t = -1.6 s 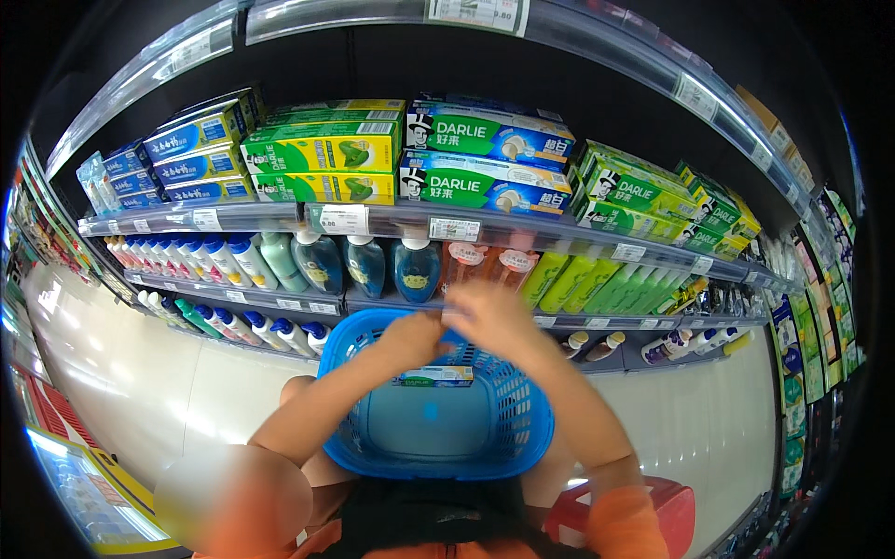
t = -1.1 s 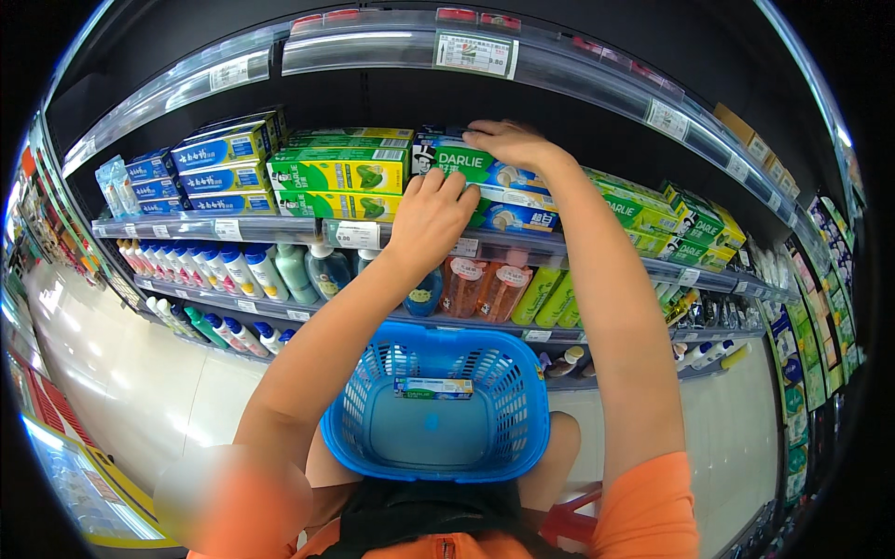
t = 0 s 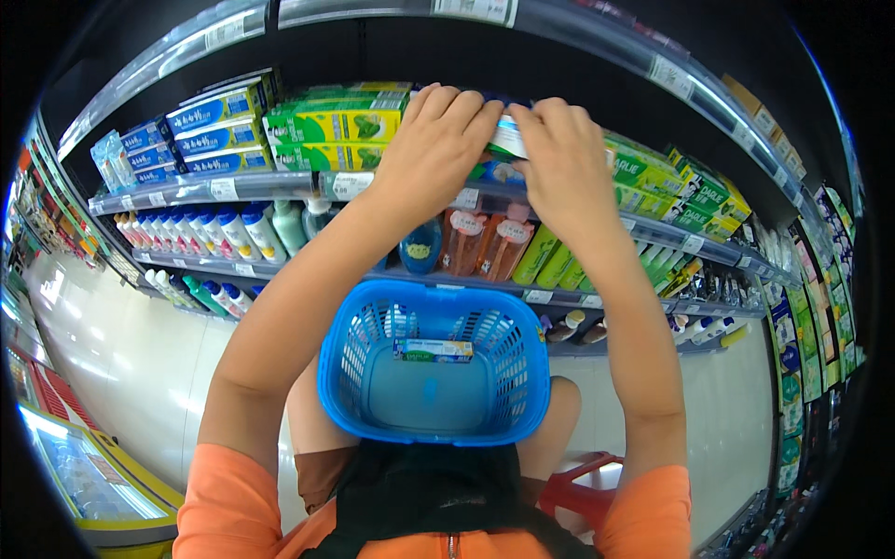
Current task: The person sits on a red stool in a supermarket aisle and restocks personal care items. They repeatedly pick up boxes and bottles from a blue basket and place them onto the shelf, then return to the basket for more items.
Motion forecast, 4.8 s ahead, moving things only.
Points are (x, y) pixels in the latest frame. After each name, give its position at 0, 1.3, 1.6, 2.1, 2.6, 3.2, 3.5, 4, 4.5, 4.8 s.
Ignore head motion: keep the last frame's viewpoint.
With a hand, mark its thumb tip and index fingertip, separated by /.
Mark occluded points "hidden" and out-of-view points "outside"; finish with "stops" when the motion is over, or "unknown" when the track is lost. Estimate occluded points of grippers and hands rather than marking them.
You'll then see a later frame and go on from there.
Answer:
blue-green Darlie toothpaste box: (506, 137) (433, 364) stops
blue-green Darlie toothpaste box: (480, 100) (480, 100) (480, 100) (494, 96) (484, 229) (437, 343) (431, 350) (436, 339) stops
left hand: (476, 156)/(495, 112) (424, 363)/(423, 350) (442, 212)/(452, 180) (456, 110)/(463, 73) (432, 252)/(452, 199) (420, 344)/(426, 332) (417, 348)/(423, 335) (433, 309)/(439, 292) (489, 170)/(479, 131) (490, 172)/(488, 140)
right hand: (523, 161)/(515, 115) (440, 360)/(438, 349) (490, 194)/(491, 171) (513, 118)/(521, 84) (503, 255)/(510, 205) (449, 346)/(448, 335) (444, 351)/(442, 342) (459, 307)/(464, 298) (477, 110)/(485, 93) (474, 118)/(481, 106)

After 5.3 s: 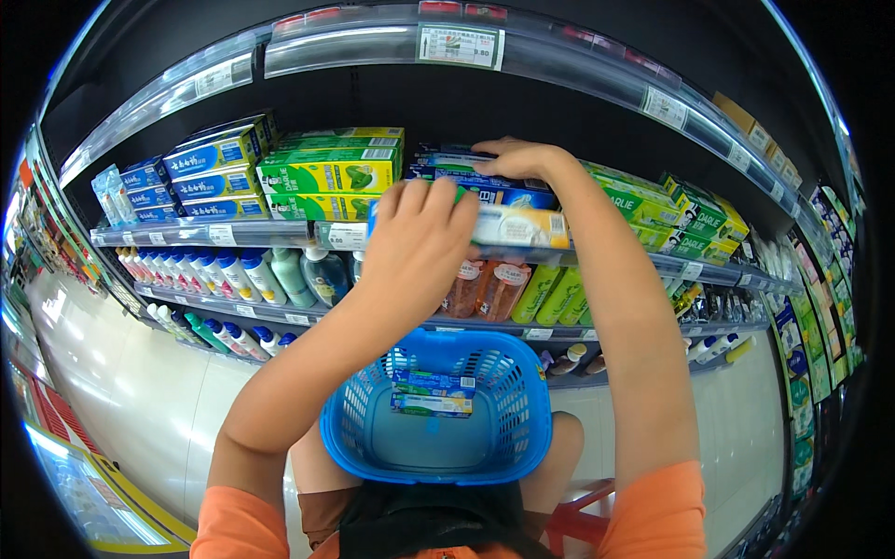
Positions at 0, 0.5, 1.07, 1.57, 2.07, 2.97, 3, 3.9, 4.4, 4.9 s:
blue-green Darlie toothpaste box: (482, 224) (448, 353) (438, 385) (434, 388) (435, 385) (435, 385) (435, 385) hidden hidden hidden
blue-green Darlie toothpaste box: (489, 191) (489, 191) (489, 191) (489, 191) (489, 191) (474, 202) (477, 200) (434, 369) (433, 376) (434, 368)
left hand: (465, 250)/(471, 201) (418, 374)/(418, 338) (428, 401)/(427, 376) (422, 408)/(427, 388) (441, 369)/(447, 340) (438, 214)/(463, 176) (440, 214)/(465, 176) (415, 379)/(427, 357) (418, 380)/(427, 364) (421, 373)/(431, 352)
right hand: (470, 170)/(473, 149) (470, 180)/(473, 154) (449, 403)/(452, 380) (447, 407)/(443, 392) (450, 352)/(451, 333) (484, 217)/(483, 179) (487, 217)/(486, 179) (444, 383)/(442, 359) (444, 380)/(440, 366) (444, 362)/(441, 346)

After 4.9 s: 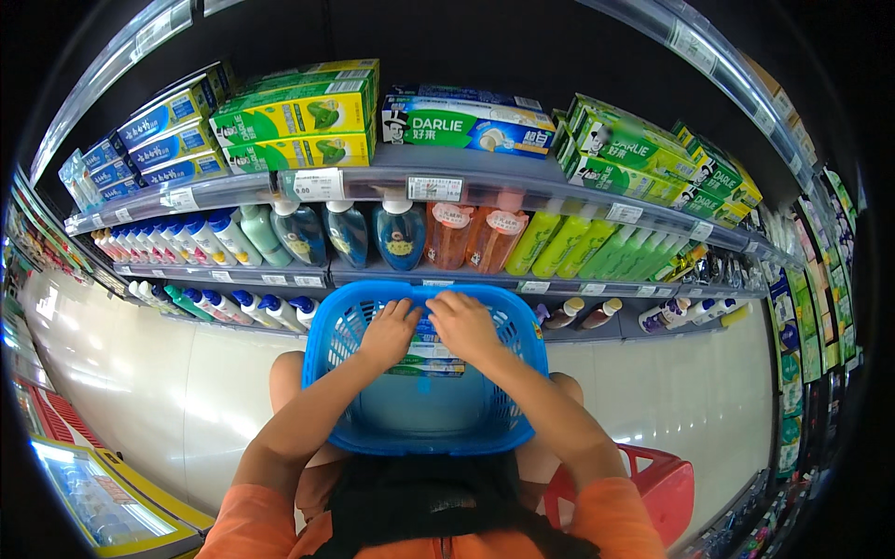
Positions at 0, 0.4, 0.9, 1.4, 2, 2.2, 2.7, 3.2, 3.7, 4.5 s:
blue-green Darlie toothpaste box: (468, 129) (468, 129) (463, 126) (467, 130) (456, 272) (435, 335) (425, 346) stops
blue-green Darlie toothpaste box: (468, 96) (468, 96) (468, 96) (468, 96) (468, 96) (468, 96) (468, 96) (468, 96) (468, 96) (471, 123)
left hand: (411, 330)/(422, 307) (464, 226)/(475, 184) (457, 137)/(452, 102) (443, 149)/(451, 111) (423, 278)/(443, 234) (416, 346)/(423, 320) (409, 354)/(415, 338) (410, 346)/(419, 329) (465, 179)/(485, 133) (449, 140)/(459, 103)
right hand: (436, 319)/(432, 302) (478, 85)/(478, 76) (472, 108)/(472, 103) (468, 131)/(475, 107) (478, 282)/(466, 243) (453, 349)/(441, 317) (438, 353)/(432, 340) (436, 346)/(433, 332) (491, 148)/(494, 117) (486, 147)/(491, 113)

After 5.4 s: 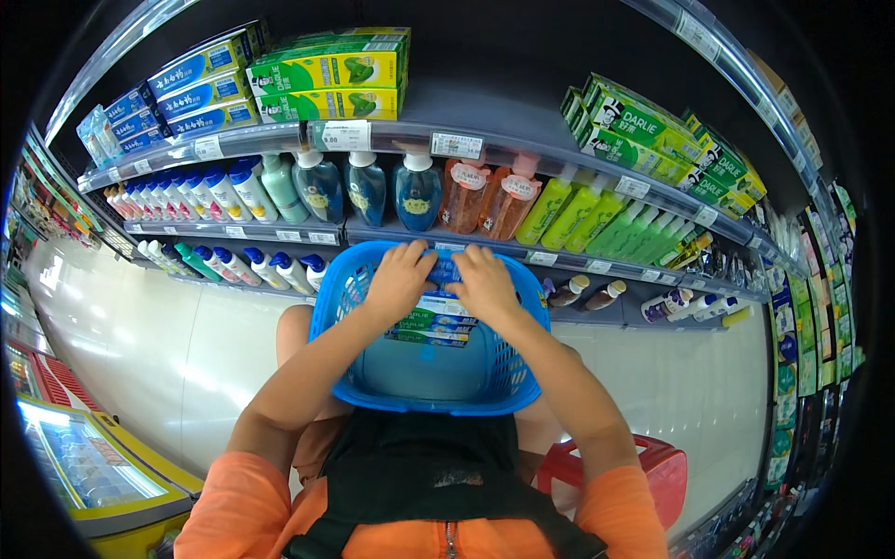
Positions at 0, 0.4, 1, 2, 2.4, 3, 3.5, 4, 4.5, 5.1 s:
teal pump bottle with gold top: (417, 191) (417, 191) (417, 191) (407, 204) (398, 288) (382, 330) (391, 327) stops
pink pump bottle: (464, 196) (464, 196) (464, 196) (464, 196) (464, 196) (464, 196) (464, 196) (463, 195) (454, 201) (462, 261)
left hand: (429, 287)/(435, 255) (422, 299)/(426, 274) (425, 296)/(427, 267) (408, 212)/(399, 163) (395, 281)/(407, 239) (388, 331)/(390, 306) (391, 329)/(392, 302) (445, 204)/(437, 168) (449, 207)/(439, 167) (448, 264)/(445, 235)
right hand: (451, 289)/(456, 260) (439, 301)/(442, 278) (448, 279)/(452, 260) (402, 200)/(420, 175) (393, 277)/(405, 251) (389, 321)/(391, 318) (402, 313)/(403, 305) (469, 189)/(484, 164) (448, 202)/(468, 174) (454, 257)/(466, 235)

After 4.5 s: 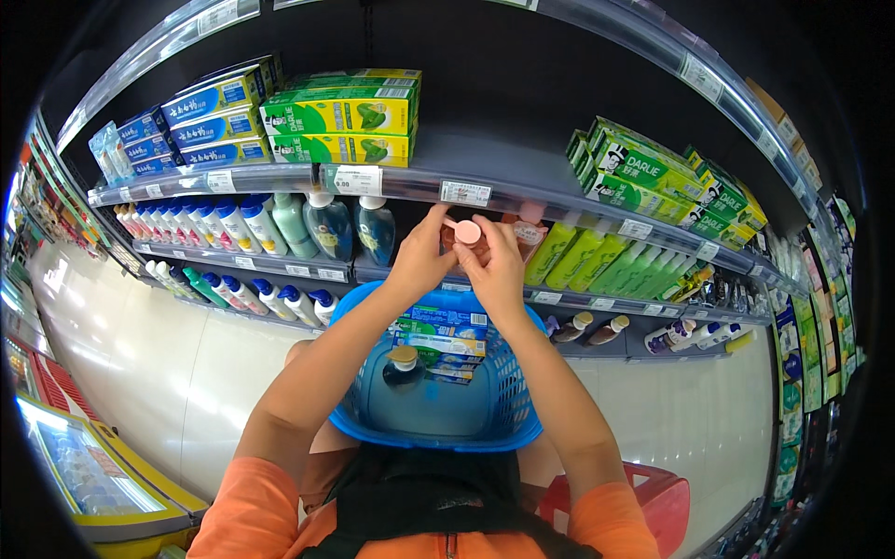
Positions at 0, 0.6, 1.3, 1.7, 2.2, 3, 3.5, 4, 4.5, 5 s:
pink pump bottle: (464, 245) (472, 307) (440, 378) (443, 375) stops
left hand: (459, 249)/(450, 209) (458, 307)/(455, 279) (434, 386)/(435, 367) (435, 379)/(438, 362) (461, 312)/(467, 283) (487, 273)/(485, 234) (363, 311)/(352, 290) (349, 331)/(344, 297) (343, 319)/(338, 288) (383, 323)/(381, 295)
right hand: (458, 244)/(478, 217) (464, 302)/(476, 280) (441, 379)/(451, 369) (449, 373)/(454, 359) (507, 305)/(513, 286) (528, 258)/(551, 230) (520, 349)/(535, 314) (527, 357)/(542, 317) (529, 346)/(547, 306) (507, 339)/(518, 304)

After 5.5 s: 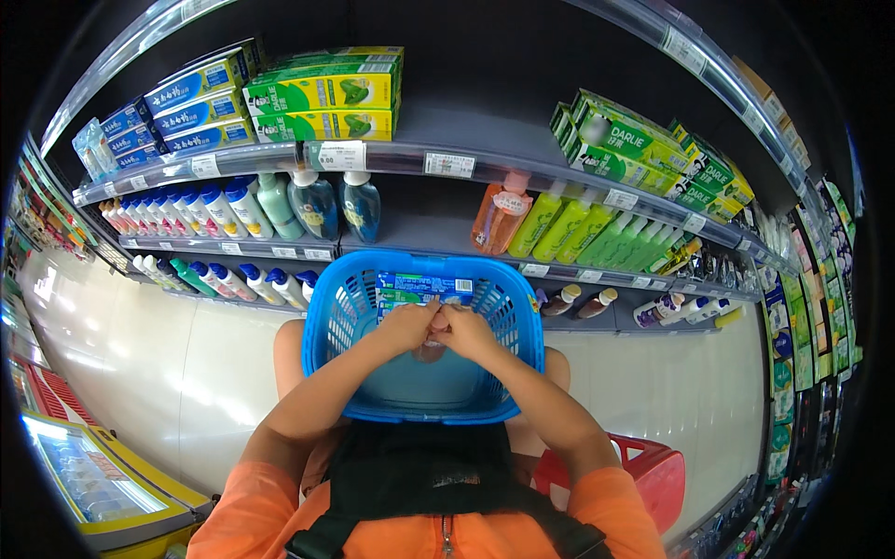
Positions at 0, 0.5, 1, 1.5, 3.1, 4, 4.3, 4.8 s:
teal pump bottle with gold top: (392, 341) (392, 341) (392, 341) (392, 341) (406, 224) (407, 216) (414, 210) (414, 210)
pink pump bottle: (434, 337) (453, 237) (461, 213) stops
left hand: (428, 328)/(436, 301) (455, 254)/(442, 209) (464, 227)/(453, 187) (448, 229)/(437, 190) (387, 242)/(384, 209) (393, 233)/(395, 195) (399, 284)/(410, 264) (408, 303)/(410, 280)
right hand: (431, 333)/(443, 317) (446, 241)/(463, 213) (454, 212)/(479, 177) (467, 221)/(484, 182) (405, 237)/(418, 194) (404, 209)/(423, 159) (420, 268)/(418, 241) (437, 309)/(439, 285)

